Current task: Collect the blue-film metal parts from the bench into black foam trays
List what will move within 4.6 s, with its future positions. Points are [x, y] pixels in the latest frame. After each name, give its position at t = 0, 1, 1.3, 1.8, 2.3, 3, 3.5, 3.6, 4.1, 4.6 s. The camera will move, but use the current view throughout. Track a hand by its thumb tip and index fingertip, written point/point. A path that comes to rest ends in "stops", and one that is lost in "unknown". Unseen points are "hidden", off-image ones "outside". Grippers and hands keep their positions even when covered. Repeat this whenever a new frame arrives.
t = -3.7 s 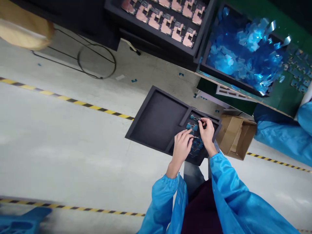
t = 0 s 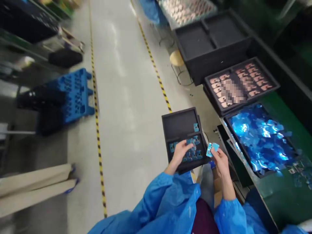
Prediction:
blue-film metal part: [191, 146] [188, 132] stops
bunch of blue-film metal parts: [213, 150] [194, 135] [195, 137] [190, 138] [184, 134] [177, 133] [166, 129] [165, 129] [176, 134] hidden
left hand: [188, 143]/[187, 143] [187, 134]/[187, 132] [182, 133]/[181, 131] [182, 134]/[181, 129] [180, 137]/[181, 136] [177, 137]/[177, 136] [169, 136]/[170, 136] [168, 134]/[170, 134] [173, 134]/[173, 135] [229, 168]/[237, 169]
right hand: [204, 148]/[206, 151] [195, 137]/[198, 141] [196, 139]/[199, 143] [191, 140]/[194, 144] [184, 137]/[187, 141] [180, 135]/[182, 138] [167, 137]/[169, 140] [167, 139]/[170, 141] [202, 170]/[200, 170] [302, 203]/[310, 201]

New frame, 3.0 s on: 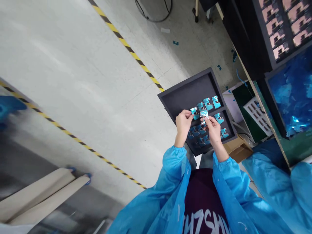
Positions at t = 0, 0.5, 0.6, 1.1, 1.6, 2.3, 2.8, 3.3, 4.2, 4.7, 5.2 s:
bunch of blue-film metal parts: [204, 116] [190, 118] [186, 117] [186, 117] hidden hidden hidden hidden hidden hidden [189, 113]
blue-film metal part: hidden hidden hidden hidden hidden [300, 133] [311, 128] [306, 134] [301, 138] [307, 143] [272, 130]
bunch of blue-film metal parts: hidden hidden hidden hidden hidden [309, 134] [303, 131] [301, 137] [297, 145] [295, 146] [285, 136]
left hand: [192, 115]/[192, 115] [184, 119]/[184, 117] [182, 116]/[184, 115] [189, 115]/[187, 115] [276, 144]/[281, 142] [302, 133]/[299, 132] [310, 129]/[308, 129] [310, 134]/[310, 133] [307, 136]/[299, 136] [303, 140]/[304, 144] [277, 138]/[265, 133]
right hand: [204, 117]/[203, 118] [185, 123]/[187, 123] [188, 126]/[188, 124] [240, 149]/[233, 147] [309, 146]/outside [308, 135]/[307, 133] [302, 132]/[302, 131] [301, 139]/[302, 135] [300, 150]/[293, 145] [295, 150]/[293, 146] [285, 139]/[280, 137]

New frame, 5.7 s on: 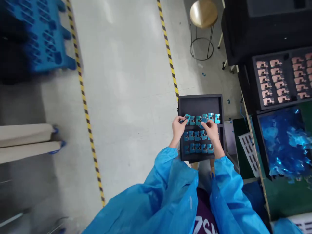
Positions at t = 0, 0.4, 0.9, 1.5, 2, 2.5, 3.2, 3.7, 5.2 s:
bunch of blue-film metal parts: [207, 121] [198, 114] [206, 111] [210, 106] [216, 112] [210, 108] [207, 112] [207, 115] hidden
blue-film metal part: hidden hidden hidden hidden [207, 106] [214, 104] stops
left hand: [187, 120]/[185, 120] [184, 119]/[183, 119] [184, 116]/[186, 118] [191, 115]/[191, 114] [203, 110]/[203, 109] [204, 110]/[202, 109] [203, 103]/[203, 108] [200, 105]/[202, 104] [261, 175]/[256, 161]
right hand: [202, 121]/[206, 125] [194, 113]/[197, 116] [204, 112]/[207, 114] [210, 106]/[210, 106] [217, 112]/[216, 114] [211, 108]/[211, 109] [208, 110]/[207, 112] [206, 114]/[209, 115] [295, 191]/[294, 188]

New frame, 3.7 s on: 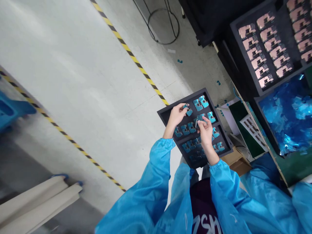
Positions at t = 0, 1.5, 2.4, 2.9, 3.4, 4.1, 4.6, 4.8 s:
blue-film metal part: hidden hidden [308, 134] outside [298, 147] [177, 124] [177, 115] [177, 115]
bunch of blue-film metal parts: hidden hidden [303, 140] [307, 140] [311, 143] [204, 141] [195, 131] [192, 128]
left hand: [188, 108]/[189, 106] [276, 170]/[267, 153] [309, 133]/[306, 132] outside [304, 155]/[293, 145] [177, 124]/[176, 122] [175, 116]/[178, 114] [176, 118]/[181, 119]
right hand: [198, 120]/[202, 117] [309, 164]/[307, 160] [303, 142]/[303, 142] [307, 144]/[303, 141] [310, 145]/outside [206, 144]/[207, 142] unknown

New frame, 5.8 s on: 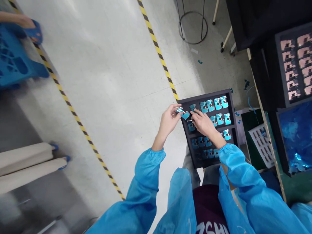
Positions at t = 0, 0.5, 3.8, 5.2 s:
black foam tray: [209, 129] [209, 129] [201, 192] outside
blue-film metal part: [228, 119] [228, 119] [246, 212] outside
blue-film metal part: [220, 119] [220, 119] [238, 197] outside
blue-film metal part: [213, 121] [213, 121] [228, 184] outside
blue-film metal part: hidden hidden [220, 172] outside
bunch of blue-film metal parts: hidden hidden [216, 169] outside
blue-film metal part: [192, 127] [192, 127] [210, 159] outside
blue-film metal part: [224, 102] [224, 102] [266, 196] outside
blue-film metal part: [218, 104] [218, 104] [261, 189] outside
blue-film metal part: [211, 105] [211, 105] [256, 182] outside
bunch of blue-film metal parts: [193, 115] [197, 115] [244, 167] hidden
blue-film metal part: [183, 113] [190, 109] [237, 156] hidden
left hand: [181, 114]/[181, 107] [188, 109]/[191, 106] unknown
right hand: [194, 121]/[190, 121] [197, 124]/[194, 124] outside outside

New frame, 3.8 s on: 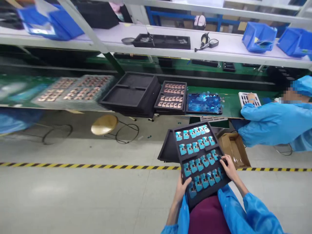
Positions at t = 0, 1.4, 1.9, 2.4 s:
black foam tray: [201, 162] [54, 180] [48, 143] outside
blue-film metal part: [212, 140] [70, 142] [70, 118] [6, 98]
blue-film metal part: [206, 142] [66, 147] [64, 121] [12, 104]
blue-film metal part: [201, 144] [43, 155] [44, 123] outside
blue-film metal part: [195, 147] [33, 163] [38, 128] outside
bunch of blue-film metal parts: [190, 148] [16, 171] [23, 132] outside
blue-film metal part: [183, 150] outside outside outside
blue-film metal part: [206, 129] [45, 130] [51, 104] outside
blue-film metal part: [201, 130] [35, 136] [43, 107] outside
blue-film metal part: [197, 131] [31, 141] [40, 110] outside
bunch of blue-film metal parts: [186, 135] outside [17, 116] outside
blue-film metal part: [179, 136] outside outside outside
right hand: [222, 160]/[221, 161] [79, 160]/[91, 160] [69, 134]/[78, 136] [10, 113]/[28, 116]

